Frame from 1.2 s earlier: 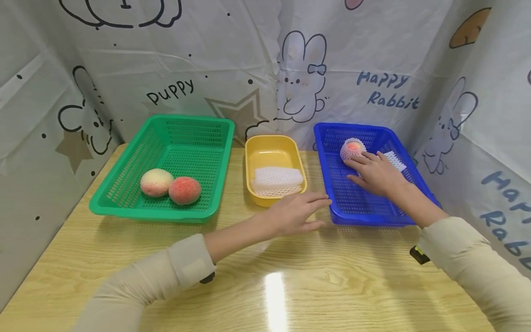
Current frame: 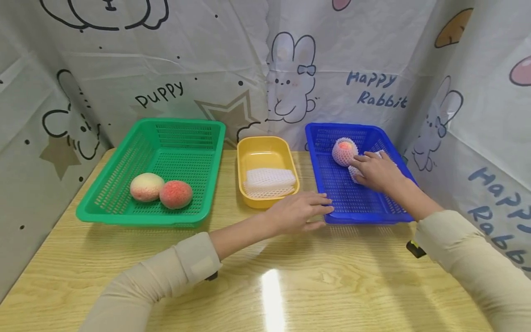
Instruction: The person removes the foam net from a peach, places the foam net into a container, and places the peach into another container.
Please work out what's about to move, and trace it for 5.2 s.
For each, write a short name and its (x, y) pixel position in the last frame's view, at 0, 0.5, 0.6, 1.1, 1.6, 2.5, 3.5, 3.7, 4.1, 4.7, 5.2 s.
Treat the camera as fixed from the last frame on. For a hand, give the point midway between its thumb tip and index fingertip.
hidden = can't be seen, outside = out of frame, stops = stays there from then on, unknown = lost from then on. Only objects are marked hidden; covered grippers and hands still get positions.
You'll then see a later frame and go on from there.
pale yellow-pink peach: (365, 171) (364, 169) (364, 169) (365, 170) (365, 170) (366, 170) (366, 166) (366, 164) (368, 163) (362, 159) (350, 159)
white foam net sleeve: (371, 166) (369, 167) (369, 167) (368, 168) (366, 169) (364, 169) (363, 166) (364, 163) (367, 162) (362, 158) (350, 159)
right hand: (343, 169) (344, 169) (345, 168) (347, 169) (349, 169) (354, 171) (354, 166) (354, 165) (356, 163) (351, 160) (339, 160)

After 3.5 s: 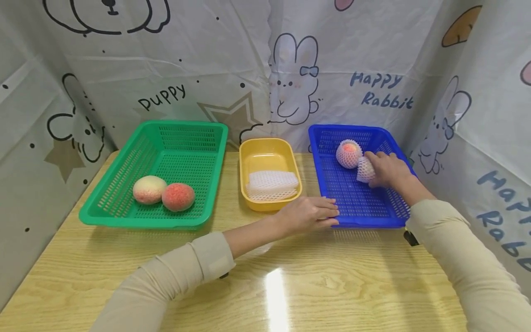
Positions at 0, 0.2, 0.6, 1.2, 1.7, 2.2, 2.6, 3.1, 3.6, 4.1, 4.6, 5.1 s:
pale yellow-pink peach: (370, 169) (370, 167) (372, 166) (366, 162) (353, 162) (345, 162) (336, 163) (325, 167) (313, 173) (298, 184) (284, 195) (276, 204)
white foam net sleeve: (368, 169) (368, 167) (370, 166) (364, 162) (352, 162) (344, 162) (334, 164) (322, 168) (311, 174) (296, 186) (282, 198) (272, 208)
left hand: (330, 217) (329, 217) (330, 217) (330, 217) (329, 217) (329, 216) (316, 205) (292, 189) (276, 185) (265, 188) (263, 192) (265, 201)
right hand: (359, 168) (358, 167) (360, 165) (355, 162) (343, 163) (335, 162) (327, 164) (316, 166) (304, 173) (289, 184) (277, 194) (269, 201)

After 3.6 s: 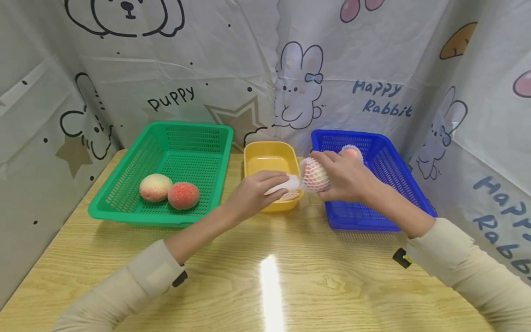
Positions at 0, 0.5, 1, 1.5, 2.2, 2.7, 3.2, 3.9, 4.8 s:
pale yellow-pink peach: (316, 174) (302, 185) (288, 194) (280, 203) (278, 217) (277, 223) (275, 228) stops
white foam net sleeve: (315, 174) (301, 185) (288, 195) (279, 204) (278, 218) (276, 224) (275, 229) stops
left hand: (281, 185) (269, 188) (267, 191) (270, 200) (270, 214) (269, 221) (266, 225) stops
right hand: (307, 175) (293, 184) (281, 194) (273, 201) (271, 215) (271, 221) (268, 225) stops

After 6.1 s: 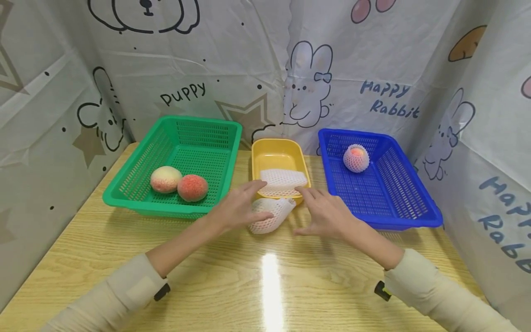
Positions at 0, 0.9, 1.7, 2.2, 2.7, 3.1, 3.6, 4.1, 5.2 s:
pale yellow-pink peach: (265, 216) (264, 215) (268, 215) (270, 216) (270, 218) (273, 218) (283, 204) (290, 186) (285, 185)
white foam net sleeve: (271, 215) (271, 214) (271, 215) (271, 217) (270, 219) (273, 220) (283, 205) (289, 189) (287, 186)
left hand: (264, 199) (262, 206) (262, 215) (267, 213) (269, 213) (267, 213) (279, 196) (269, 185) (273, 185)
right hand: (289, 208) (283, 208) (268, 212) (266, 216) (267, 217) (270, 218) (280, 202) (289, 189) (283, 186)

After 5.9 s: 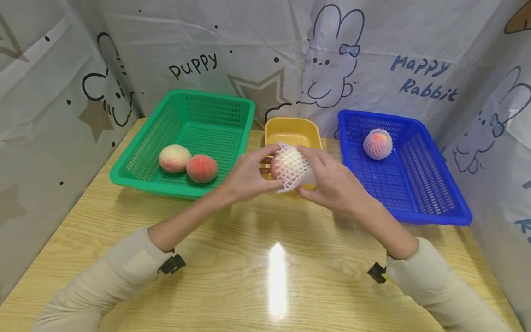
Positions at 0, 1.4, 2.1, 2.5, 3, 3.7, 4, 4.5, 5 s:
pale yellow-pink peach: (289, 167) (262, 153) (256, 151) (254, 150) (253, 148) (245, 143) (236, 139) (227, 137) (222, 136)
white foam net sleeve: hidden (306, 166) (301, 154) (300, 144) (293, 152) (291, 160) (291, 158) (303, 155) (303, 155)
left hand: (278, 166) (258, 153) (250, 152) (248, 150) (246, 149) (239, 143) (231, 138) (223, 136) (217, 135)
right hand: (291, 168) (297, 154) (301, 144) (298, 140) (292, 146) (286, 163) (285, 162) (286, 156) (287, 155)

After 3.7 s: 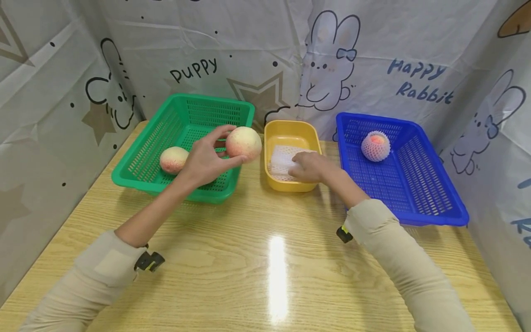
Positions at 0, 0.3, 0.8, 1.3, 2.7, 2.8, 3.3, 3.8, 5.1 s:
pale yellow-pink peach: (244, 145) (235, 141) (227, 139) (222, 138) (215, 140) (215, 140) (216, 140) (217, 142) (221, 145)
white foam net sleeve: (286, 159) (286, 157) (298, 154) stops
left hand: (238, 145) (230, 140) (223, 138) (217, 138) (211, 139) (212, 139) (213, 140) (213, 141) (217, 143)
right hand: (285, 165) (284, 164) (285, 158) (285, 157) (256, 163) (251, 165) (233, 182) (228, 189) (225, 191)

